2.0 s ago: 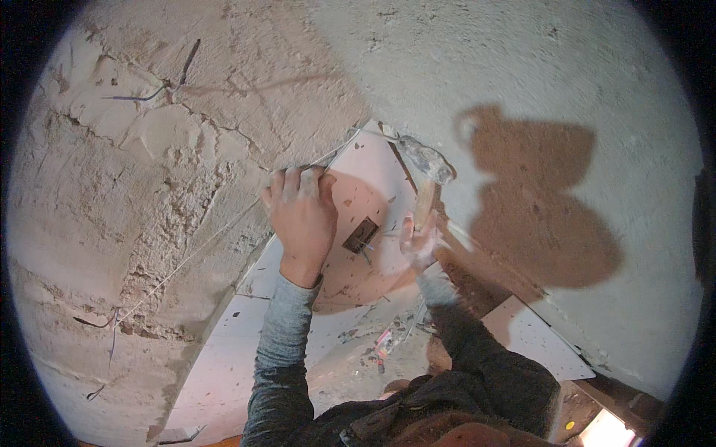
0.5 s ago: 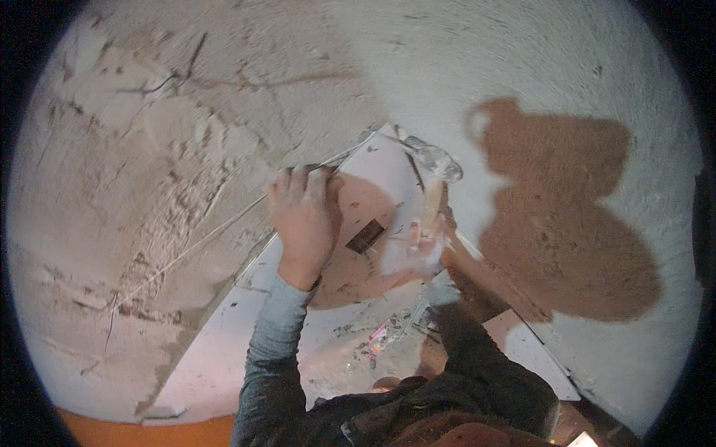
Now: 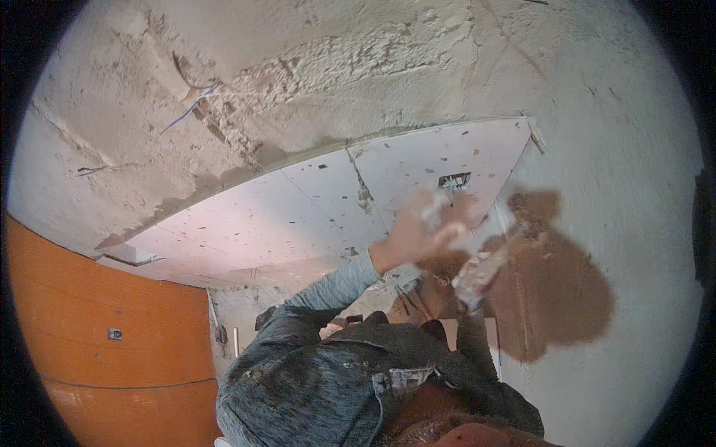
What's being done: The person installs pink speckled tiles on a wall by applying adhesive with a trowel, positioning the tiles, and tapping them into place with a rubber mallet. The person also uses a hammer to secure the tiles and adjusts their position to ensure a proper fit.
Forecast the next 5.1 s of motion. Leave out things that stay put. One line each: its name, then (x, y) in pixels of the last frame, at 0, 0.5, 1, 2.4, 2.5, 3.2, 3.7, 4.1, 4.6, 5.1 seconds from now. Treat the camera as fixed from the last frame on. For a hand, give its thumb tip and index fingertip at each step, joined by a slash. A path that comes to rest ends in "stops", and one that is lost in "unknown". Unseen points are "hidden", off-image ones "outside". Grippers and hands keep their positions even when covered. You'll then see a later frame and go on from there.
hammer with wooden handle: (502, 250) (391, 262) (454, 253) (442, 262) (444, 264) (446, 278) (436, 276) (433, 275) (429, 272) (463, 270)
left hand: (461, 230)/(455, 202) (391, 272)/(397, 255) (361, 184)/(341, 177) (376, 192)/(362, 206) (378, 192)/(364, 207) (392, 243)/(386, 226) (380, 243)/(390, 230) (376, 240)/(391, 230) (372, 245)/(393, 235) (378, 243)/(392, 236)
right hand: (477, 255)/(493, 246) (444, 288)/(453, 258) (456, 313)/(465, 290) (455, 297)/(452, 286) (456, 298)/(453, 287) (457, 300)/(458, 295) (445, 295)/(445, 290) (440, 293)/(441, 288) (437, 291)/(437, 289) (465, 291)/(465, 287)

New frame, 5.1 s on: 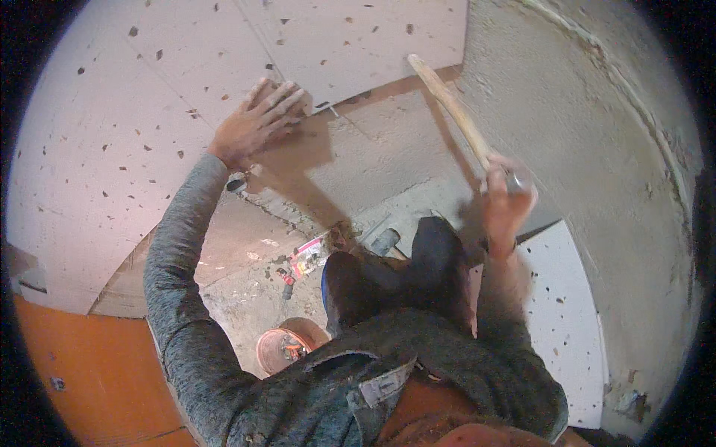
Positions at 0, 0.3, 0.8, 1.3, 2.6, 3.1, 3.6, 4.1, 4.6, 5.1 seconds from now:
hammer with wooden handle: (470, 130) (465, 126) (514, 107) (517, 67) outside outside hidden hidden hidden outside
left hand: (283, 135)/(303, 109) (388, 79)/(402, 50) (398, 59)/(408, 29) (401, 51)/(410, 24) (459, 29)/(455, 3) outside stops
right hand: (491, 175)/(488, 167) (493, 158)/(486, 150) (544, 142)/(537, 135) (550, 105)/(544, 98) outside/(576, 1) unknown

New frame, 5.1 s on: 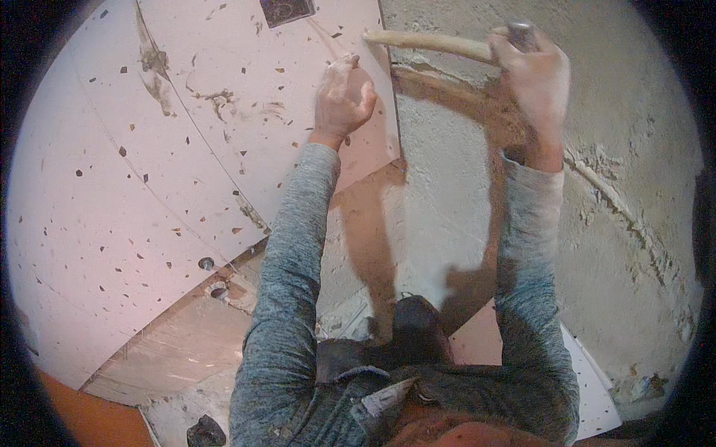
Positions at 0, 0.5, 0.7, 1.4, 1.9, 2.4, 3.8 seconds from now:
hammer with wooden handle: (453, 45) (456, 59) (482, 93) (457, 45) outside outside hidden
left hand: (367, 87)/(359, 60) (366, 82)/(361, 57) (366, 83)/(360, 57) (368, 84)/(360, 56) (366, 88)/(356, 61) (351, 85)/(338, 60) (264, 70)/(234, 49)
right hand: (500, 45)/(506, 37) (499, 55)/(504, 54) (524, 94)/(527, 98) (504, 39)/(511, 45) outside/(525, 2) outside unknown

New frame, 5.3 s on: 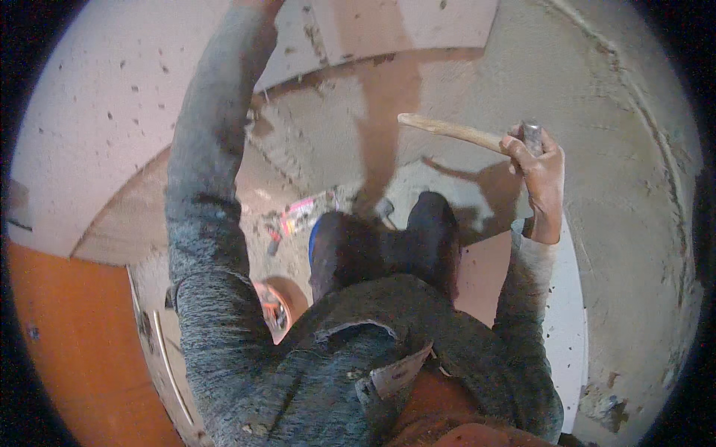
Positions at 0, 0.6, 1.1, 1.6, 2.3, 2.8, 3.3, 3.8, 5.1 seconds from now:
hammer with wooden handle: (479, 137) (429, 183) (403, 214) (401, 225) hidden hidden (305, 214) hidden hidden
left hand: outside (313, 213)/(303, 206) (320, 258)/(313, 255) (319, 273)/(318, 273) (275, 318)/(273, 316) (254, 327)/(255, 322) (258, 385)/(268, 387) outside (110, 411)/(107, 399)
right hand: (508, 137)/(512, 138) (443, 153)/(449, 148) (413, 185)/(411, 179) (384, 202)/(384, 194) (331, 234)/(325, 226) (325, 216)/(326, 218) (325, 218)/(326, 212) (299, 247)/(308, 232) (108, 406)/(111, 401)

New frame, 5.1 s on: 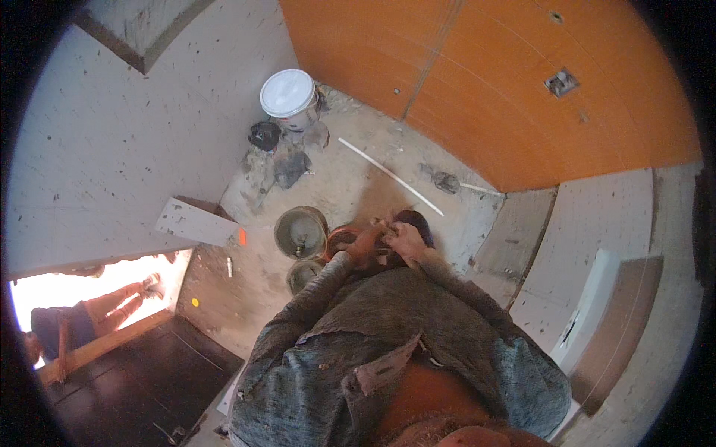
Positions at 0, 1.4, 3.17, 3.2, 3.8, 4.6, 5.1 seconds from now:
hammer with wooden handle: hidden (330, 156) (347, 159) (346, 157) (357, 170) (383, 295) (390, 354)
left hand: (381, 221)/(392, 231) (319, 144)/(310, 143) (330, 148)/(332, 147) (330, 146)/(332, 144) (329, 176)/(329, 173) (376, 312)/(371, 303) (398, 358)/(384, 354)
right hand: (383, 236)/(389, 227) (358, 116)/(360, 114) (342, 138)/(342, 139) (339, 140)/(339, 141) (330, 165)/(331, 170) (389, 302)/(378, 300) (399, 349)/(387, 351)

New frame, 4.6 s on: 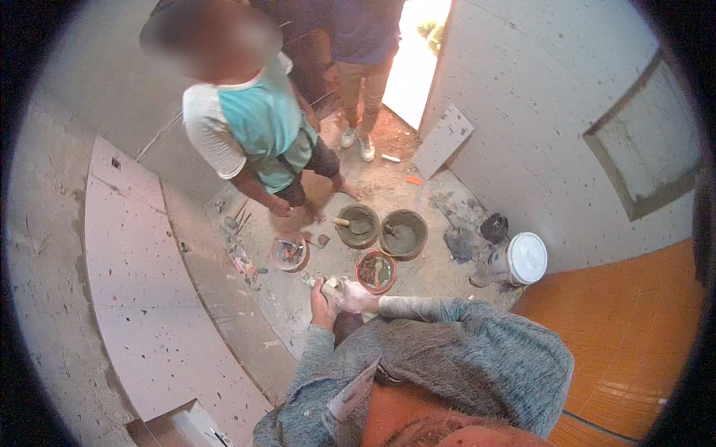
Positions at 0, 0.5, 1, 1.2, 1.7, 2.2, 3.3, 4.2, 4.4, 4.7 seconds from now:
hammer with wooden handle: (333, 292) (274, 274) (237, 253) (233, 241) (210, 203) (156, 179) (131, 146) (123, 176) (124, 185) hidden
small tile wedge: hidden hidden hidden hidden hidden (175, 153) (112, 127) hidden hidden hidden
left hand: (320, 279)/(331, 278) (266, 279)/(274, 268) (223, 249)/(227, 242) (222, 229)/(227, 223) (197, 189)/(203, 184) (163, 175)/(164, 176) (137, 146)/(130, 144) (130, 145)/(126, 150) (129, 151)/(124, 155) (125, 146)/(126, 149)
right hand: (331, 295)/(333, 285) (279, 284)/(280, 273) (233, 254)/(238, 244) (229, 233)/(232, 225) (206, 189)/(205, 189) (174, 151)/(177, 155) (112, 129)/(112, 126) (109, 135)/(107, 135) stops

